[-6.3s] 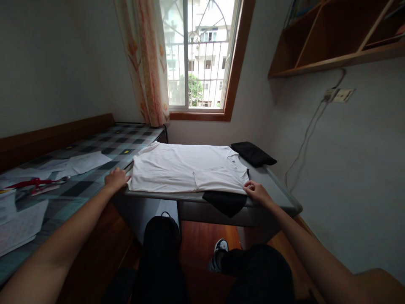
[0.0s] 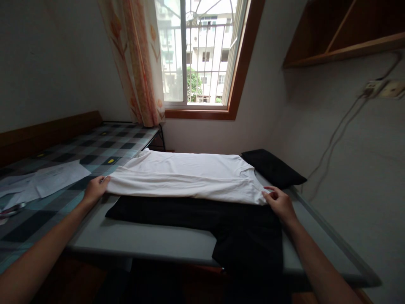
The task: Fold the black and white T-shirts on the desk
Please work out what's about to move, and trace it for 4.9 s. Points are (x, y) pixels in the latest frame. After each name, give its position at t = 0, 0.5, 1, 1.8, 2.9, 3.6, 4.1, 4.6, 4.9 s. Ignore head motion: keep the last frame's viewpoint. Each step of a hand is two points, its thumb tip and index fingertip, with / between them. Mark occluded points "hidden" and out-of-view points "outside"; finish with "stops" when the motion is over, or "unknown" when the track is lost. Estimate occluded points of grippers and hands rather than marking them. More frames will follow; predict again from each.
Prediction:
left hand: (111, 178)/(109, 183) (110, 180)/(107, 183) (107, 181)/(103, 183) (106, 182)/(104, 184) (114, 179)/(112, 179) (118, 172)/(116, 173) (118, 172)/(116, 172) (118, 176)/(114, 179) (119, 175)/(114, 178)
right hand: (262, 192)/(263, 189) (265, 190)/(268, 193) (262, 194)/(267, 196) (264, 194)/(270, 200) (265, 189)/(267, 193) (261, 176)/(258, 180) (252, 184)/(252, 184) (253, 182)/(253, 181) (254, 182)/(254, 181)

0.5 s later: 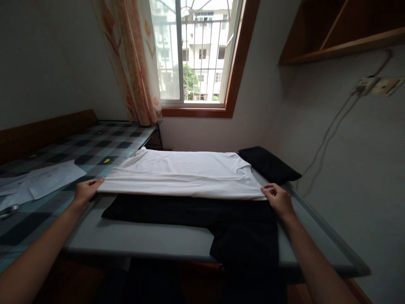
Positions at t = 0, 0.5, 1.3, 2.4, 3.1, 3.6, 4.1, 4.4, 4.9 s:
left hand: (105, 180)/(103, 183) (102, 181)/(99, 184) (102, 183)/(100, 184) (109, 179)/(108, 179) (114, 172)/(112, 173) (114, 172)/(112, 172) (114, 176)/(110, 179) (115, 175)/(110, 178) (112, 174)/(110, 176)
right hand: (261, 187)/(264, 190) (258, 190)/(263, 193) (260, 191)/(266, 196) (261, 186)/(264, 189) (257, 173)/(255, 177) (249, 181)/(249, 181) stops

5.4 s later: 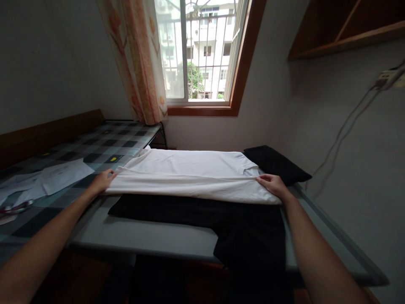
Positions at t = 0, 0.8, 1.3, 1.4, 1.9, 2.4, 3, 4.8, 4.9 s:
white T-shirt: (190, 175) (188, 175) (188, 176) (189, 176) (189, 173) (189, 175) (190, 176) (186, 189) (186, 190)
right hand: (254, 178)/(257, 180) (267, 195)/(266, 187) (272, 196)/(271, 192) (268, 193)/(266, 187) (221, 194)/(218, 181) (240, 193)/(238, 181) (242, 193)/(240, 182) unknown

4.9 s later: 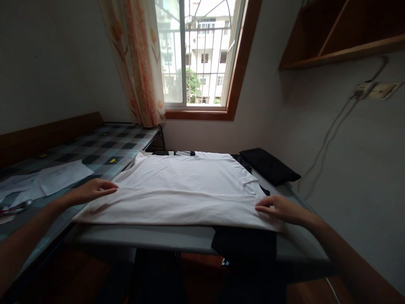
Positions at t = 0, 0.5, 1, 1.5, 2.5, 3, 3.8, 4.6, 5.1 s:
white T-shirt: (185, 188) (193, 188) (194, 189) (188, 192) (187, 193) (186, 195) (185, 192) (184, 192) (182, 194)
left hand: (119, 192)/(117, 191) (189, 190)/(191, 179) (190, 183)/(191, 174) (201, 171)/(202, 167) (199, 169)/(200, 167) (199, 169)/(200, 167) (198, 169)/(200, 167) (198, 169)/(199, 167) (192, 161)/(192, 159)
right hand: (252, 205)/(253, 208) (226, 181)/(226, 174) (230, 181)/(230, 173) (230, 181)/(230, 174) (222, 153)/(226, 151) (223, 152)/(226, 150) (224, 162)/(220, 158) (220, 164)/(217, 167) (234, 165)/(237, 162)

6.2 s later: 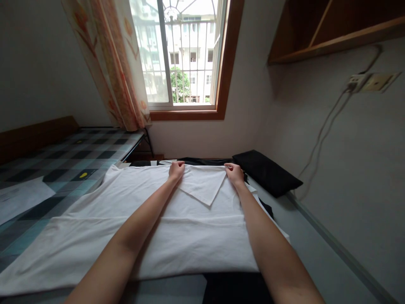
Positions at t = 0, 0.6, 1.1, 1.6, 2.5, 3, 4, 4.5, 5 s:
white T-shirt: (172, 215) (173, 216) (173, 217) (173, 216) (176, 218) (171, 216) (167, 215) (165, 217) (164, 216)
left hand: (185, 165)/(186, 163) (182, 166)/(184, 163) (186, 169)/(186, 167) (185, 168)/(187, 167) (213, 190)/(210, 174) (182, 172)/(179, 165) (114, 161)/(112, 160) (96, 161)/(98, 161) (99, 164)/(100, 165)
right hand: (226, 169)/(225, 165) (226, 165)/(225, 163) (219, 169)/(219, 164) (216, 181)/(218, 162) (212, 172)/(214, 166) (213, 171)/(215, 166) (218, 170)/(217, 164) (221, 168)/(219, 162) (223, 167)/(220, 166)

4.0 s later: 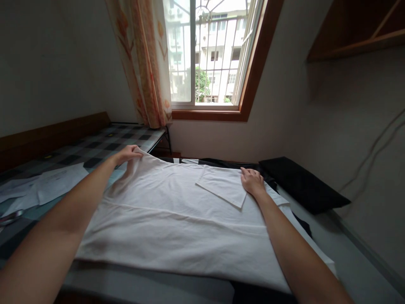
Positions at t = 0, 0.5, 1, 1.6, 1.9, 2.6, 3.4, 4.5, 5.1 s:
white T-shirt: (189, 213) (187, 215) (185, 214) (185, 219) (185, 220) (186, 223) (190, 220) (192, 220) (194, 204)
left hand: (144, 155)/(142, 154) (129, 154)/(130, 154) (130, 157)/(131, 158) (113, 180)/(112, 181) (109, 188)/(108, 187) (102, 199)/(104, 200) unknown
right hand: (243, 175)/(241, 169) (247, 173)/(244, 167) (248, 172)/(245, 171) (269, 200)/(267, 202) (276, 208)/(274, 209) (280, 212)/(281, 214) (282, 212)/(277, 210) (266, 192)/(269, 190) (271, 173)/(273, 171)

